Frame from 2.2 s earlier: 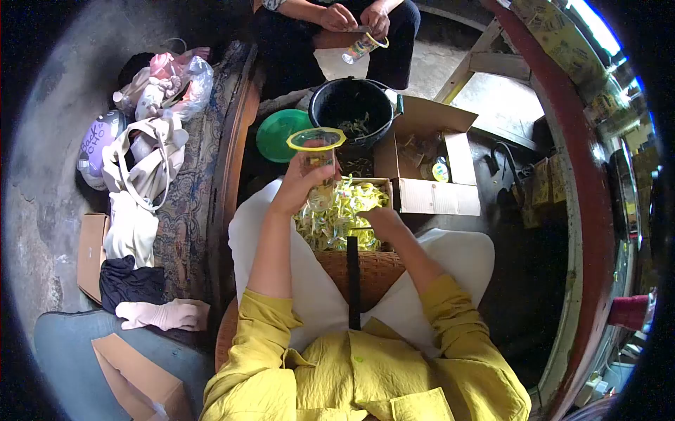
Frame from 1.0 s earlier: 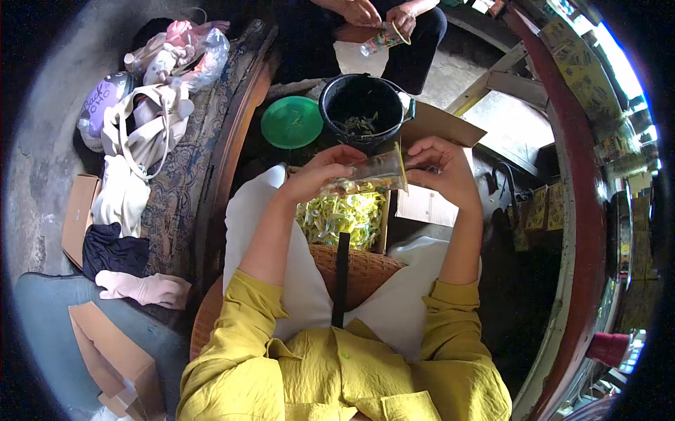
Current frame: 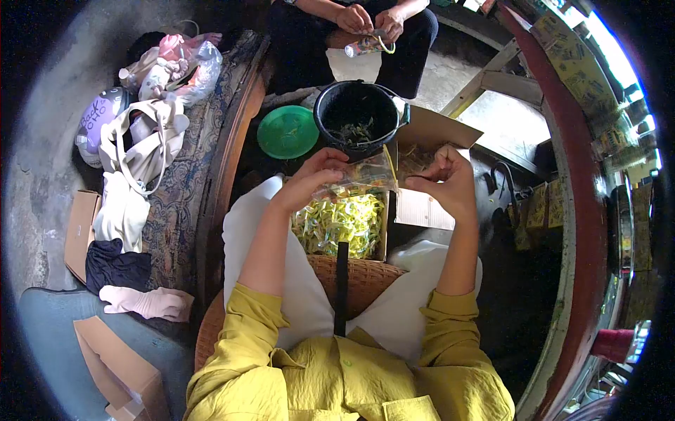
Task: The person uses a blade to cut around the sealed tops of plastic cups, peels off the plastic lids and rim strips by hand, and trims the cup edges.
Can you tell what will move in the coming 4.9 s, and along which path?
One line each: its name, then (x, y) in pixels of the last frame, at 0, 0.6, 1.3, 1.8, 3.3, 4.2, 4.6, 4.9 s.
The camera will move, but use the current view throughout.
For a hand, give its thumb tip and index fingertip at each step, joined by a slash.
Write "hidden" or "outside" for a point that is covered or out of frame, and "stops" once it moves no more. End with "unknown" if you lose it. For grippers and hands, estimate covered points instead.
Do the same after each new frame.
clear plastic cup with yellow rim: (361, 176) (336, 180) (333, 185) (350, 160) (356, 166) (361, 174) stops
thin metal blade: (407, 180) (393, 184) (397, 185) (428, 148) (390, 162) (398, 160) stops
left hand: (340, 175)/(345, 160) (316, 179)/(320, 158) (312, 187)/(319, 161) (321, 174)/(329, 143) (377, 182)/(359, 150) (378, 195)/(369, 162) (376, 189)/(358, 152) (378, 193)/(358, 152)
right hand: (410, 180)/(439, 170) (406, 188)/(435, 176) (421, 192)/(445, 178) (435, 174)/(437, 156) (386, 181)/(394, 175) (395, 181)/(402, 175) stops

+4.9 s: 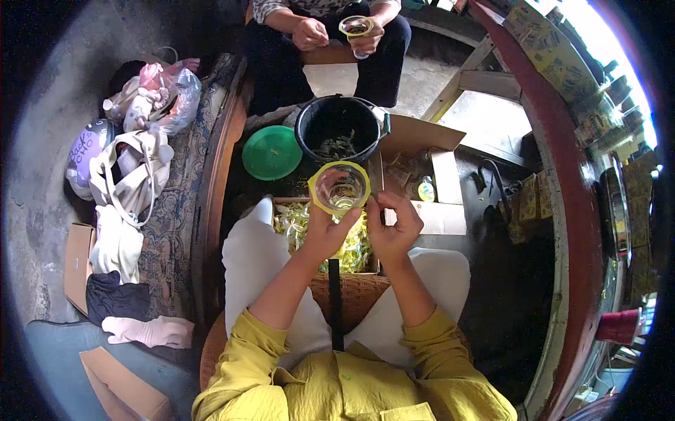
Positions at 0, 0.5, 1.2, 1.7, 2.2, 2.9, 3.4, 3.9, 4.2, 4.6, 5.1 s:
clear plastic cup with yellow rim: (341, 189) (348, 195) (354, 203) (341, 195) (350, 201) (350, 211) (345, 195) (351, 198) (353, 203) (353, 205) (349, 201)
left hand: (360, 211)/(337, 173) (365, 216)/(347, 179) (365, 228)/(358, 187) (355, 221)/(344, 177) (366, 226)/(355, 184) (355, 238)/(354, 194) (366, 218)/(341, 181) (367, 220)/(349, 182) (367, 228)/(356, 186) (364, 229)/(358, 186) (360, 227)/(352, 184)

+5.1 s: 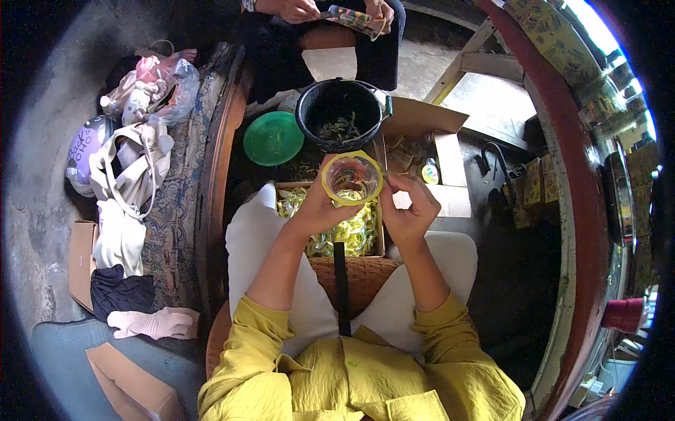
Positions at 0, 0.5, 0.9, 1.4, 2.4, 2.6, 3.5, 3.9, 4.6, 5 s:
left hand: (365, 207)/(355, 163) (364, 207)/(360, 162) (365, 193)/(351, 148) (370, 206)/(359, 161) (372, 201)/(355, 159) (375, 198)/(357, 159) (374, 205)/(361, 164) (372, 204)/(359, 162) (369, 218)/(363, 169) (369, 205)/(353, 157)

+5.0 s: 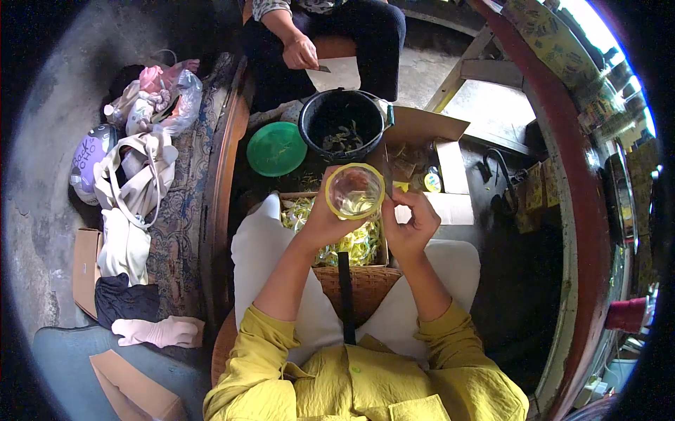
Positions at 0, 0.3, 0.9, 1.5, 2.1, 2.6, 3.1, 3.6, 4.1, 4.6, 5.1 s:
clear plastic cup with yellow rim: (355, 193) (354, 189) (356, 194) (359, 197) (349, 189) (354, 190) (361, 196) (355, 191) (357, 195) (354, 195) (360, 206)
left hand: (372, 216)/(356, 170) (375, 211)/(358, 171) (374, 215)/(361, 175) (377, 221)/(365, 177) (371, 211)/(357, 174) (376, 209)/(359, 172) (381, 219)/(366, 177) (375, 213)/(358, 172) (376, 220)/(366, 179) (376, 218)/(362, 177) (374, 234)/(369, 188)

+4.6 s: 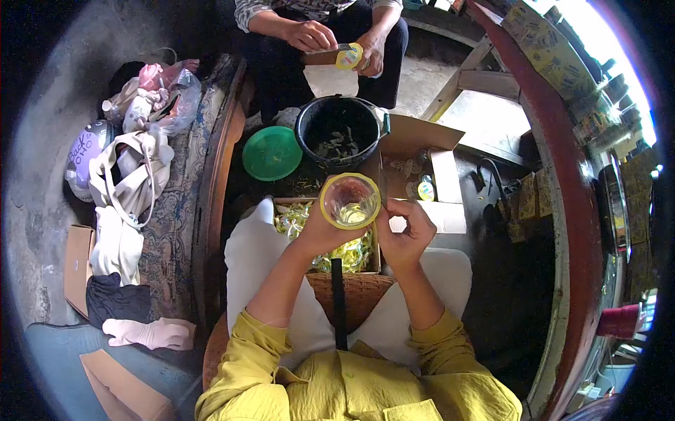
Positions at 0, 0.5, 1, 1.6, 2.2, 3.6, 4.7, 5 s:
left hand: (371, 225)/(359, 185) (369, 242)/(365, 196) (365, 225)/(356, 184) (369, 227)/(362, 187) (367, 231)/(361, 189) (363, 241)/(365, 199) (375, 222)/(361, 179) (371, 215)/(352, 175)

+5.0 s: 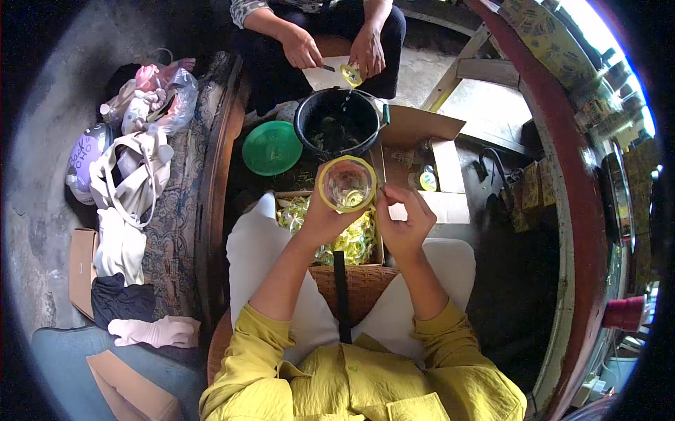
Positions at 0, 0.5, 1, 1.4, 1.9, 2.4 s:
clear plastic cup with yellow rim: (348, 185) (355, 195) (354, 206) (355, 197) (355, 196) (356, 205)
left hand: (370, 205)/(350, 165) (374, 218)/(361, 175) (366, 236)/(366, 184) (367, 221)/(354, 175) (373, 218)/(360, 174) (369, 232)/(365, 181)

